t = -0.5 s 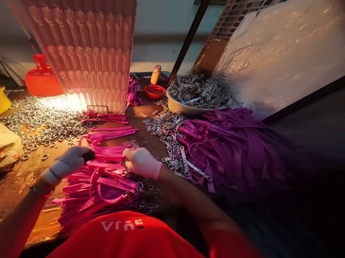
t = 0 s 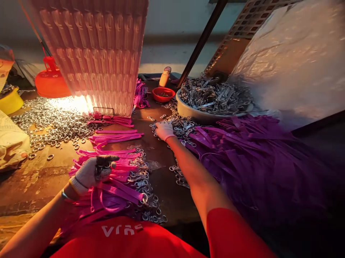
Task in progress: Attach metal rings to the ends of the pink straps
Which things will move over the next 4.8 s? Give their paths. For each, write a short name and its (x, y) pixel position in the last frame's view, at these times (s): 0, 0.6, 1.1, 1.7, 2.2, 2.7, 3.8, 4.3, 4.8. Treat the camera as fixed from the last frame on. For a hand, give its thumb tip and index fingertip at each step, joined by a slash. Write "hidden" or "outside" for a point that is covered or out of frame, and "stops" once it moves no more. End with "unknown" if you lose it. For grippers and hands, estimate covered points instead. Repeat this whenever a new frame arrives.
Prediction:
metal ring clasp: (156, 128) (147, 135) (108, 164) (111, 166) (111, 170) (106, 162) (96, 151) (105, 159) (112, 167)
pink strap: hidden hidden hidden hidden hidden hidden (106, 160) (114, 193) (113, 199)
left hand: (110, 157)/(117, 158) (109, 162)/(113, 167) (108, 169)/(108, 178) (106, 170)/(109, 176) (110, 168)/(108, 177) (105, 163)/(103, 168) (99, 152)/(97, 150) (102, 160)/(102, 167) (113, 169)/(103, 180)
right hand: (157, 128)/(157, 127) (144, 127)/(143, 132) (108, 169)/(105, 162) (109, 170)/(109, 160) (111, 170)/(104, 168) (107, 163)/(109, 168) (106, 164)/(116, 169) (111, 161)/(105, 156) (114, 167)/(114, 168)

